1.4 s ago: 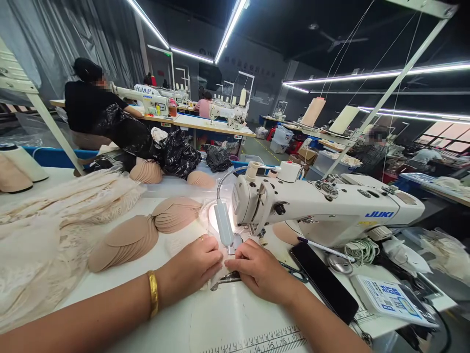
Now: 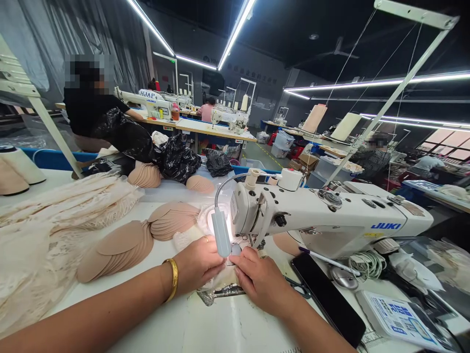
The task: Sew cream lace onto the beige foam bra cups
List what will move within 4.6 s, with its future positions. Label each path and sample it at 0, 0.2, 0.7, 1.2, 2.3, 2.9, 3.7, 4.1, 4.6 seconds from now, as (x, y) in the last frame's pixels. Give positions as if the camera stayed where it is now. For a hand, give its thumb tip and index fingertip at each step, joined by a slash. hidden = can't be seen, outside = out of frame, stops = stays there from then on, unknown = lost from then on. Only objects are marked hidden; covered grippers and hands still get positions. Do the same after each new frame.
beige foam bra cup with cream lace: (215, 272) (215, 272) (213, 258) (188, 290) outside outside outside (216, 315) (227, 291)
left hand: (223, 260)/(220, 270) (223, 258)/(221, 270) (222, 252)/(221, 256) outside (157, 334)/(194, 309) (182, 338)/(197, 333) (192, 332)/(213, 334) (200, 348)/outside (208, 305)/(205, 311)
right hand: (240, 269)/(229, 266) (240, 269)/(230, 265) (241, 267)/(230, 264) (204, 287)/(213, 260) outside/(227, 316) outside/(222, 325) outside/(228, 303) (231, 282)/(228, 297) (244, 267)/(227, 274)

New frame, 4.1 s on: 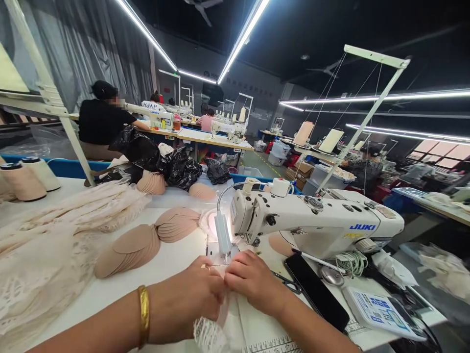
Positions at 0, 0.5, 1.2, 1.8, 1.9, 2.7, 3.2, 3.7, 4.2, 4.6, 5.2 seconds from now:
beige foam bra cup with cream lace: (219, 304) (228, 286) (227, 283) (227, 274) (227, 274) (231, 271) (232, 266) (228, 270) (231, 274) (232, 274) (226, 270)
black thread snips: (288, 283) (288, 283) (288, 283) (288, 283) (288, 283) (288, 283) (288, 283) (288, 283) (288, 283) (288, 283) (279, 274)
left hand: (206, 329)/(201, 338) (212, 297)/(209, 301) (219, 293)/(212, 296) (206, 272)/(209, 277) (202, 273)/(207, 279) (217, 256)/(216, 271) (220, 265)/(227, 269) unknown
right hand: (232, 277)/(228, 291) (242, 265)/(227, 271) (247, 265)/(230, 264) (246, 268)/(232, 269) (243, 271)/(230, 277) (253, 264)/(238, 259) (253, 256)/(240, 249) (245, 269)/(232, 270) (250, 272)/(243, 276) (249, 273)/(244, 281) (289, 279)/(281, 280)

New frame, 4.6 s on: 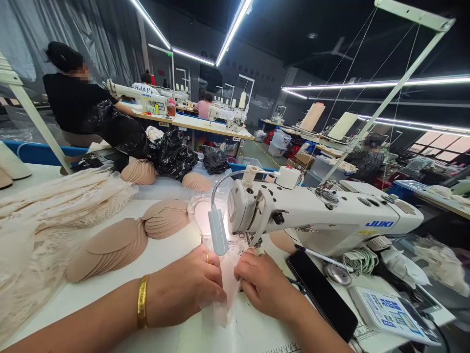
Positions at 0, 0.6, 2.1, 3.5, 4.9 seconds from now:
beige foam bra cup with cream lace: (228, 276) (221, 271) (222, 293) (223, 292) (224, 269)
black thread snips: (297, 285) (281, 276) (234, 283) (233, 279) (289, 275)
left hand: (215, 290)/(223, 307) (198, 273)/(202, 292) (202, 299)/(194, 322) (201, 300)/(194, 316) (198, 280)/(202, 288)
right hand: (248, 274)/(242, 283) (292, 280)/(283, 280) (228, 284)/(236, 285) (228, 281)/(237, 283) (235, 257)/(230, 246)

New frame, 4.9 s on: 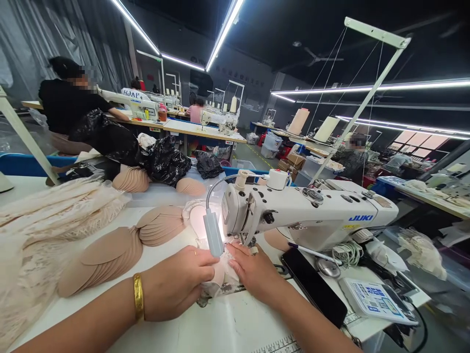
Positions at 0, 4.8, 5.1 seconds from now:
beige foam bra cup with cream lace: (221, 272) (205, 242) (192, 218)
left hand: (196, 284)/(201, 291) (207, 250)/(210, 256) (181, 234)/(196, 225)
right hand: (232, 259)/(226, 248) (236, 268)/(226, 267) (237, 267)/(228, 269)

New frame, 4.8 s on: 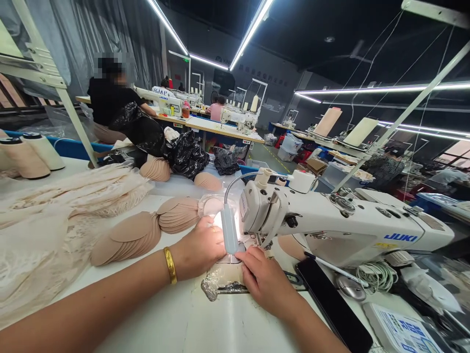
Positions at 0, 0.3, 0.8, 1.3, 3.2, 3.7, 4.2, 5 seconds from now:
beige foam bra cup with cream lace: (217, 235) (208, 210) (221, 264) (223, 262) hidden outside hidden hidden
black thread snips: (295, 280) (295, 280) (295, 280) (295, 280) (295, 280) (295, 280) (276, 277) (268, 292)
left hand: (219, 244)/(221, 251) (196, 224)/(210, 218) (218, 261)/(217, 275) (220, 267)/(223, 274) (34, 264)/(36, 254) outside unknown

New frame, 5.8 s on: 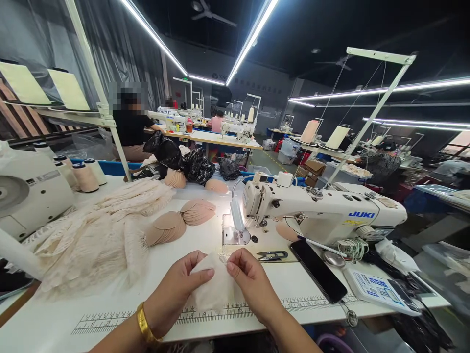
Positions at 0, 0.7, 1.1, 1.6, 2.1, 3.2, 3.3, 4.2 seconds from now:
cream lace piece: (214, 282) (211, 285) (209, 283) (211, 292) (215, 275) (232, 257) (232, 256) (235, 251)
beige foam cup piece: hidden (166, 230) (169, 226) (209, 263) (222, 256) (237, 247) (238, 247) (238, 242)
right hand: (228, 261)/(231, 268) (226, 256)/(227, 262) (224, 256)/(227, 258) (223, 257)/(227, 252) (238, 250)/(233, 243) (251, 250)/(242, 254) (251, 250)/(242, 254) (249, 247)/(241, 246)

